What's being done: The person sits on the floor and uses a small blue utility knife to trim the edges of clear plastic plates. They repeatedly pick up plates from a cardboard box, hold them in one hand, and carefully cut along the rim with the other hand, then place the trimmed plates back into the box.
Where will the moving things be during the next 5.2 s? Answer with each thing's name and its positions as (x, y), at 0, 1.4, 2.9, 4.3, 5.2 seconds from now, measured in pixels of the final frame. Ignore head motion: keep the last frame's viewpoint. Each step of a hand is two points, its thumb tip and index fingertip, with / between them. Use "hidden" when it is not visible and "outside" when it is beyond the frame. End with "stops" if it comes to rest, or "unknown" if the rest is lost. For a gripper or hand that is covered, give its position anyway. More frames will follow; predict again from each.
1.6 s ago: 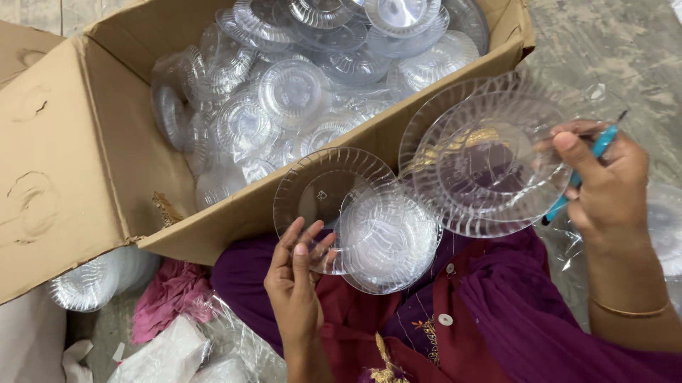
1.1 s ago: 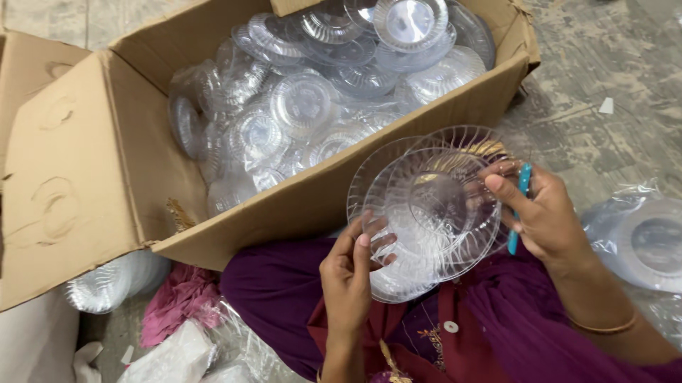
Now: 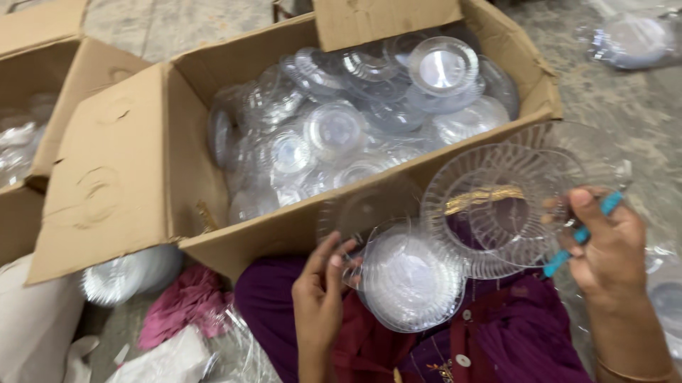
blue utility knife: (583, 234) (504, 248) (522, 234) (507, 215) (498, 213)
clear plastic plate: (378, 234) (287, 219) (313, 280) stops
clear plastic plate: (496, 211) (443, 238) (398, 221) (399, 206) (397, 198)
left hand: (335, 256)/(332, 233) (266, 270)/(258, 259) (378, 258)/(364, 217) (392, 241)/(373, 200) (398, 234)/(378, 198)
right hand: (581, 196)/(576, 199) (486, 215)/(486, 211) (504, 275)/(504, 238) (492, 264)/(500, 221) (472, 269)/(488, 212)

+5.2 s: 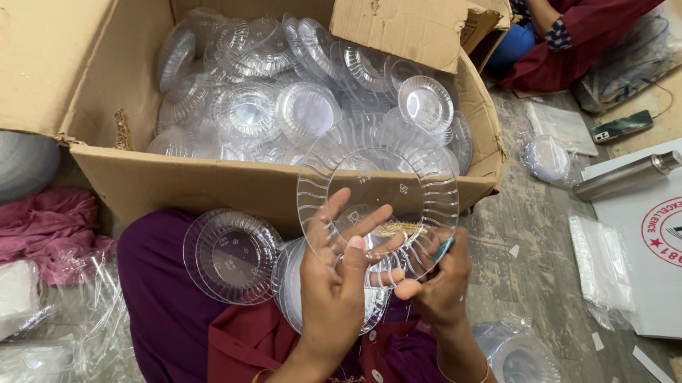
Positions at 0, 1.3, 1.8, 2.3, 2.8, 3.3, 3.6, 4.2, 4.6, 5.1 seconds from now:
blue utility knife: (442, 251) (412, 265) (440, 291) (395, 242) (388, 263) (390, 283) (406, 257) (407, 251) (401, 257) (391, 257)
clear plastic plate: (233, 256) (233, 256) (233, 256) (172, 235) (209, 263) (338, 236) (322, 234) (343, 256) (336, 254) (326, 239)
clear plastic plate: (377, 199) (363, 194) (391, 247) (355, 261) (334, 285) (351, 286) (351, 286) hidden hidden hidden
left hand: (355, 237)/(344, 195) (347, 232)/(330, 195) (212, 232)/(187, 217) (104, 253)/(102, 241) (143, 255)/(134, 239) (302, 282)/(281, 229) (283, 259)/(277, 227) (301, 274)/(300, 244) (301, 272)/(300, 243) (297, 262)/(295, 231)
right hand: (406, 295)/(430, 248) (392, 269)/(400, 238) (420, 263)/(422, 251) (370, 255)/(389, 224) (368, 262)/(370, 254) (358, 255)/(359, 248) (382, 269)/(375, 246) (376, 337)/(386, 262) (373, 329)/(383, 269) (366, 304)/(375, 258)

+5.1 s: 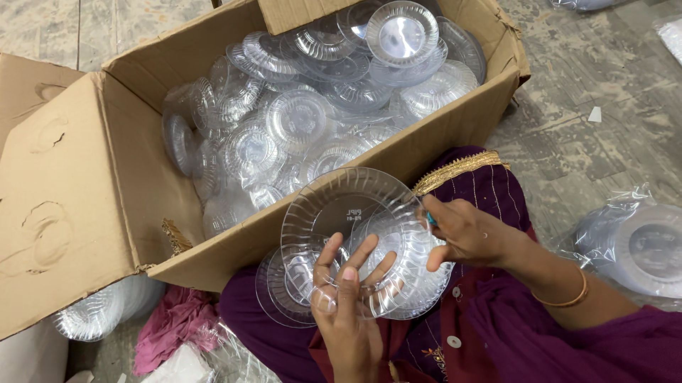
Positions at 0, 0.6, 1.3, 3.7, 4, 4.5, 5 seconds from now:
blue utility knife: (430, 219) (422, 227) (424, 236) (567, 197) stops
clear plastic plate: (356, 243) (350, 235) (342, 232) hidden hidden hidden hidden
steel water bottle: hidden hidden hidden hidden (398, 228) (384, 232) (392, 241)
steel bottle cap: hidden hidden hidden hidden (396, 217) (366, 211) (376, 223)
left hand: (348, 268)/(337, 238) (347, 262)/(332, 235) (349, 246)/(333, 221) (448, 195)/(429, 172) (425, 208)/(393, 191) (375, 264)/(347, 217) (407, 247)/(387, 204)
right hand: (432, 269)/(426, 218) (415, 277)/(422, 226) (414, 268)/(439, 218) unknown

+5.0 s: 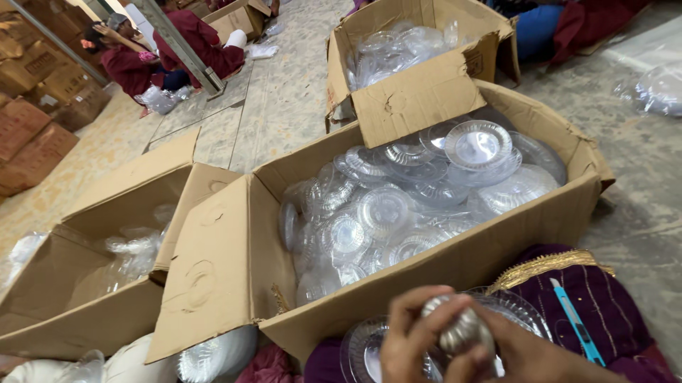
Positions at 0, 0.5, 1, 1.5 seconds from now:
steel water bottle: (465, 340) (502, 325) (483, 327) (489, 305)
steel bottle cap: (448, 318) (314, 277) (311, 267) (310, 267)
left hand: (480, 348)/(457, 301) (320, 268)/(310, 257) (314, 252)/(312, 261) (313, 249)/(310, 258)
right hand: (469, 382)/(443, 300) (484, 353)/(475, 283) outside/(523, 356) outside/(533, 367)

